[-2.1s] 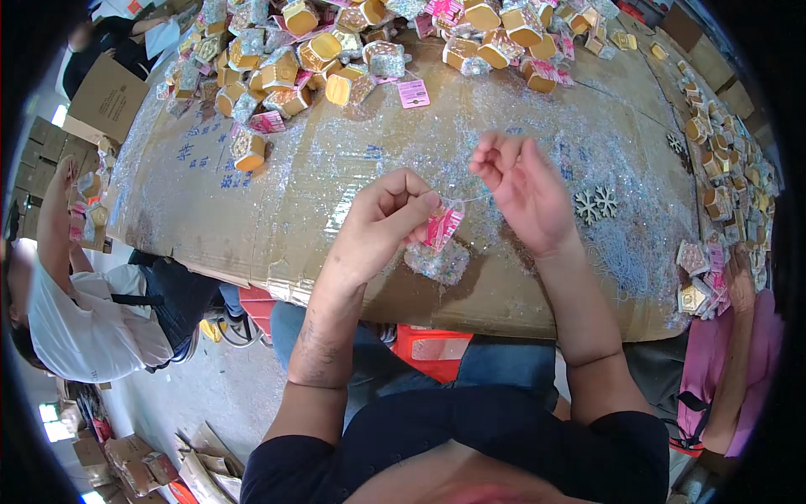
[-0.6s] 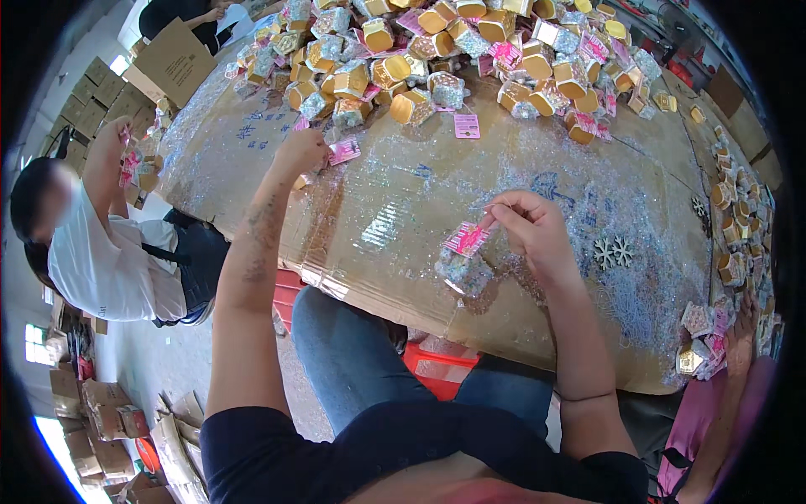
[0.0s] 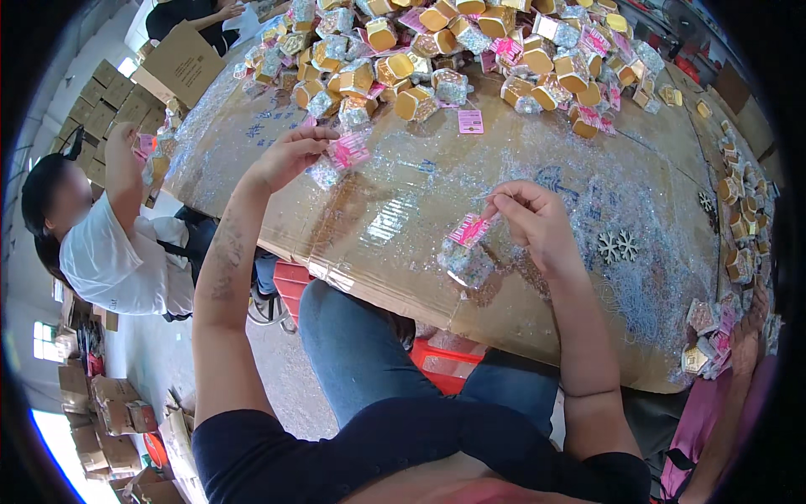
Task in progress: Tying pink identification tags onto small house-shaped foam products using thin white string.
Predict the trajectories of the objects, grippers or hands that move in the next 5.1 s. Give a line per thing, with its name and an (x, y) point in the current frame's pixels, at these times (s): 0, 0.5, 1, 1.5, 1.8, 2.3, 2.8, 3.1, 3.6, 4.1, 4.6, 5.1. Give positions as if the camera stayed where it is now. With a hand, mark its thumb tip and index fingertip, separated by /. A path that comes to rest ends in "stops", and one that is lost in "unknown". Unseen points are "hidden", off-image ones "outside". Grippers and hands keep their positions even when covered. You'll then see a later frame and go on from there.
bunch of glittery foam houses with pink tags on string: (465, 258) (464, 259) (465, 259) (465, 258) (466, 259) (465, 259) (465, 258) (465, 257) (465, 258) (470, 263) (471, 262) (486, 269)
glittery gingerbread foam house with pink tag: (326, 171) (333, 179) (349, 197) (383, 187) (372, 145) (387, 138) (425, 110) stops
glittery gingerbread foam house with pink tag: (356, 111) (356, 111) (356, 111) (356, 111) (356, 111) (355, 115) (380, 202) (363, 183) (366, 195) (399, 261) (402, 244) (437, 254)
left hand: (325, 141)/(337, 136) (328, 145)/(341, 125) (337, 152)/(346, 142) (361, 139)/(345, 130) (350, 126)/(340, 131) (340, 117)/(339, 122) (353, 144)/(357, 133) (343, 137)/(353, 125) (353, 138)/(357, 130) (398, 204)/(406, 191) (402, 177)/(406, 168) (423, 183)/(434, 154)
right hand: (499, 199)/(490, 198) (498, 198)/(489, 199) (499, 199)/(489, 198) (496, 200)/(487, 200) (497, 200)/(488, 201) (495, 199)/(486, 201) (496, 197)/(486, 199) (495, 197)/(486, 198) (494, 197)/(485, 198) (492, 199)/(483, 200) (492, 200)/(483, 199) (524, 183)/(515, 177)

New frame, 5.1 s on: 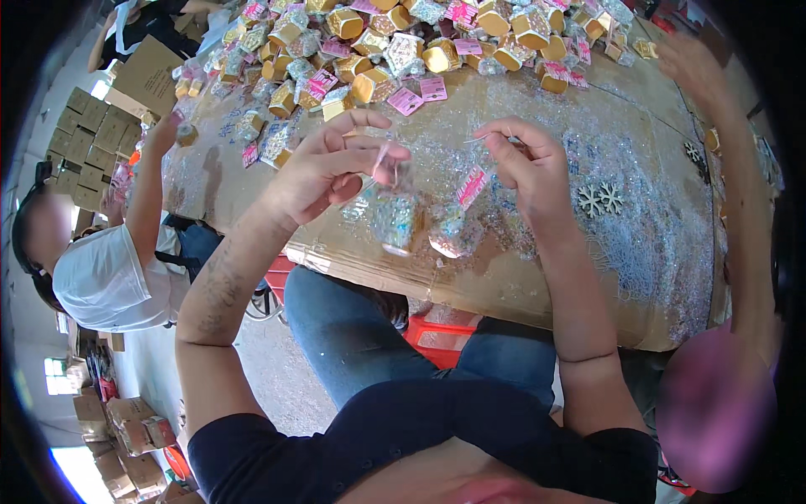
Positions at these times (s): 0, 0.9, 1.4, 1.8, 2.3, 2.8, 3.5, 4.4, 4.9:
bunch of glittery foam houses with pink tags on string: (455, 232) (455, 238) (451, 232) (438, 216) stops
glittery gingerbread foam house with pink tag: (397, 220) (415, 211) (419, 223) (407, 217) stops
glittery gingerbread foam house with pink tag: (404, 53) (404, 53) (404, 53) (404, 53) (405, 67) (432, 95) (434, 113) (374, 143) (427, 114)
left hand: (377, 152)/(388, 123) (430, 164)/(422, 110) (434, 154)/(439, 137) (395, 120)/(387, 93) (393, 101)/(388, 64) (404, 124)/(403, 120) (396, 60)/(395, 69) (333, 63)/(340, 64) (428, 75)/(404, 80)
right hand: (484, 139)/(474, 135) (453, 172)/(449, 164) (468, 156)/(445, 163) (454, 158)/(440, 166) (452, 162)/(437, 167) (448, 166)/(433, 169) (447, 168)/(430, 170) (446, 168)/(431, 173) (447, 165)/(434, 166)

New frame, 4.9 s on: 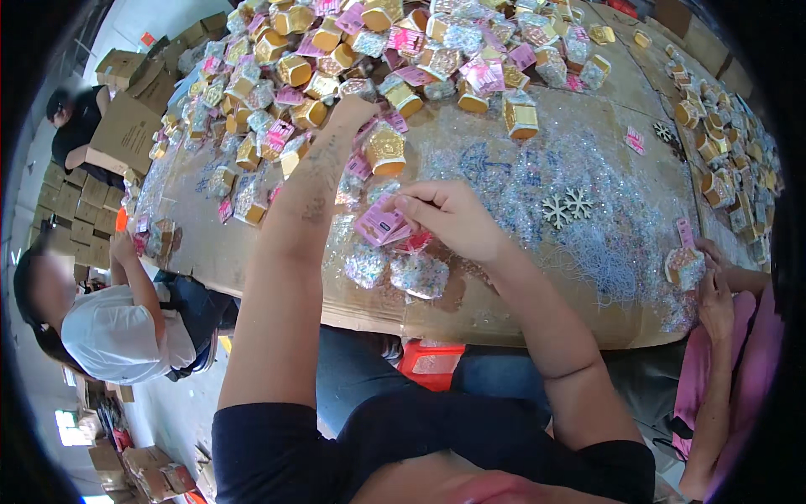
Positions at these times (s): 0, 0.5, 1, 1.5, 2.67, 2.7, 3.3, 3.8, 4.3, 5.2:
bunch of glittery foam houses with pink tags on string: (397, 255) (397, 261) (398, 260) (401, 264) (390, 279) (388, 279) (350, 279) (328, 290) (341, 294) (360, 290)
glittery gingerbread foam house with pink tag: (384, 149) (381, 125) (365, 141) (295, 163) stops
sprinkle-roofed foam house with pink tag: hidden hidden hidden hidden (350, 325) (347, 324) (338, 334) (321, 347) (264, 338) (302, 302)
sprinkle-roofed foam house with pink tag: hidden hidden hidden hidden (348, 246) (347, 246) (331, 264) (313, 290) (280, 274) (332, 281)
left hand: (383, 107)/(361, 116) (341, 91)/(339, 90) (376, 76)/(375, 70) (391, 73)/(385, 72) (317, 220)/(322, 214) (318, 223)/(322, 217) (313, 233)/(319, 234) (302, 263)/(312, 262) (265, 237)/(260, 240) (267, 259)/(279, 264)
right hand: (397, 206)/(387, 208) (389, 216)/(378, 219) (390, 215)/(380, 218) (386, 216)/(374, 219) (401, 245)/(387, 246) (402, 249)/(387, 249) (350, 220)/(347, 224) (321, 217)/(331, 232) (336, 188)/(337, 206) (510, 73)/(434, 61)

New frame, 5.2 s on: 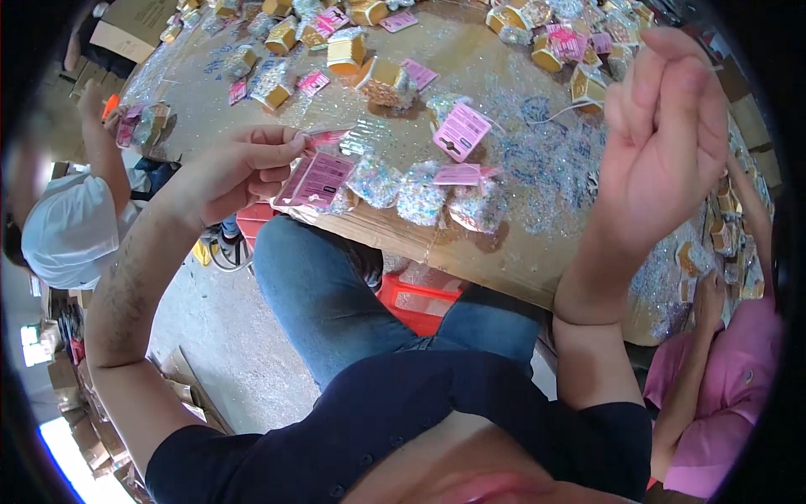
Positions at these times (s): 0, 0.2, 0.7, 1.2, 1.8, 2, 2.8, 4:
bunch of glittery foam houses with pink tags on string: (451, 192) (456, 190) (455, 191) (442, 207) hidden hidden hidden (490, 192)
sprinkle-roofed foam house with pink tag: (330, 199) (327, 197) (341, 215) (367, 233) (370, 232) (355, 248) (371, 212) (338, 263)
sprinkle-roofed foam house with pink tag: (374, 181) (377, 172) (386, 161) hidden hidden hidden hidden hidden
left hand: (301, 138)/(312, 147) (295, 126)/(309, 138) (317, 141)/(336, 154) (312, 166)/(347, 179) (321, 174)/(355, 161) (327, 175)/(357, 158) (349, 160)/(344, 141) (325, 221)/(313, 209)
right hand: (692, 72)/(639, 21) (677, 33)/(614, 1) (451, 80)/(423, 74) (396, 164)/(390, 155) (382, 163)/(375, 153) (377, 160)/(368, 152) (363, 153)/(357, 146) (349, 240)/(338, 239)

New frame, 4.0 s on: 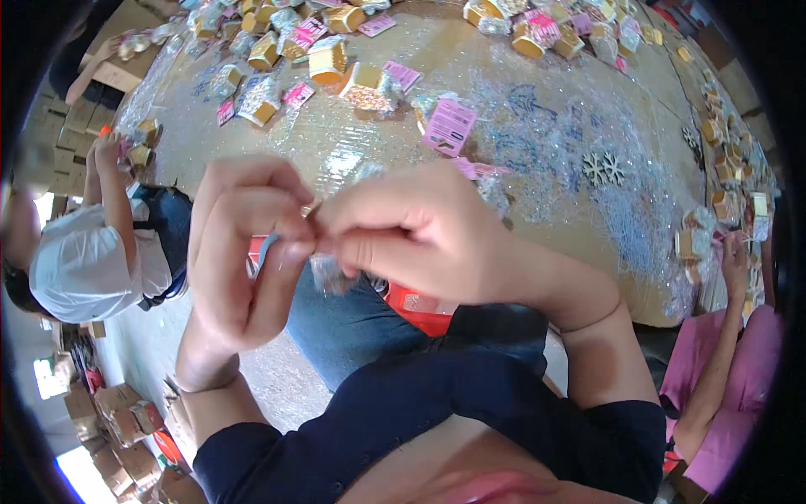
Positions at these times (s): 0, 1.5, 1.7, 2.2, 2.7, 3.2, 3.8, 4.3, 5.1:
bunch of glittery foam houses with pink tags on string: (479, 186) (544, 223) (545, 225) (528, 220) (522, 216) (524, 211) (519, 198) (520, 196) (526, 212)
sprinkle-roofed foam house with pink tag: hidden (477, 206) (477, 204) (509, 212) (508, 211) (509, 200) (480, 168) (487, 156) hidden
left hand: (315, 233)/(302, 222) (493, 173)/(486, 139) (481, 156)/(478, 121) (506, 142)/(510, 99) (502, 165)/(504, 84) (502, 160)/(518, 115) (536, 95)/(549, 68) (460, 61)/(452, 56) (532, 155)/(540, 138)
right hand: (342, 249)/(331, 249) (537, 151)/(530, 133) (533, 161)/(526, 146) (519, 175)/(517, 164) (520, 173)/(518, 164) (517, 175)/(521, 156) (558, 148)/(540, 142) (544, 143)/(528, 134) (537, 162)/(530, 149)

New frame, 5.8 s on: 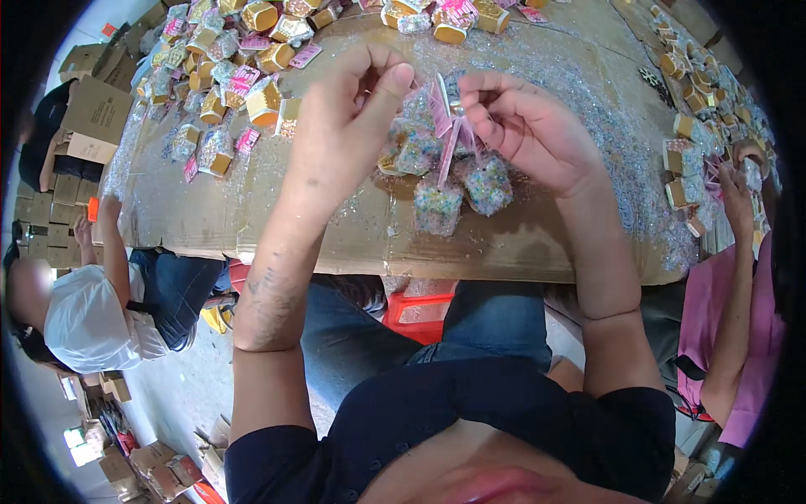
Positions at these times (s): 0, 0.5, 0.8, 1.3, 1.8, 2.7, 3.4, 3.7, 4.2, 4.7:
bunch of glittery foam houses with pink tags on string: (447, 170) (388, 180) (367, 178) (349, 183) (339, 187) (367, 184) (365, 178) (361, 179) (357, 176) (364, 168)
left hand: (403, 74)/(409, 82) (321, 84)/(328, 84) (294, 100)/(296, 97) (299, 97)/(296, 92) (298, 112)/(295, 78) (307, 109)/(315, 104) (322, 121)/(317, 114) (317, 128)/(334, 132) (284, 110)/(337, 111) (280, 112)/(309, 98)
right hand: (496, 107)/(460, 84) (385, 60)/(365, 68) (360, 10)/(339, 41) (314, 86)/(335, 100) (310, 115)/(340, 145) (341, 102)/(339, 103) (335, 94)/(335, 95) (332, 102)/(330, 102) (346, 100)/(332, 94) (354, 94)/(352, 93)

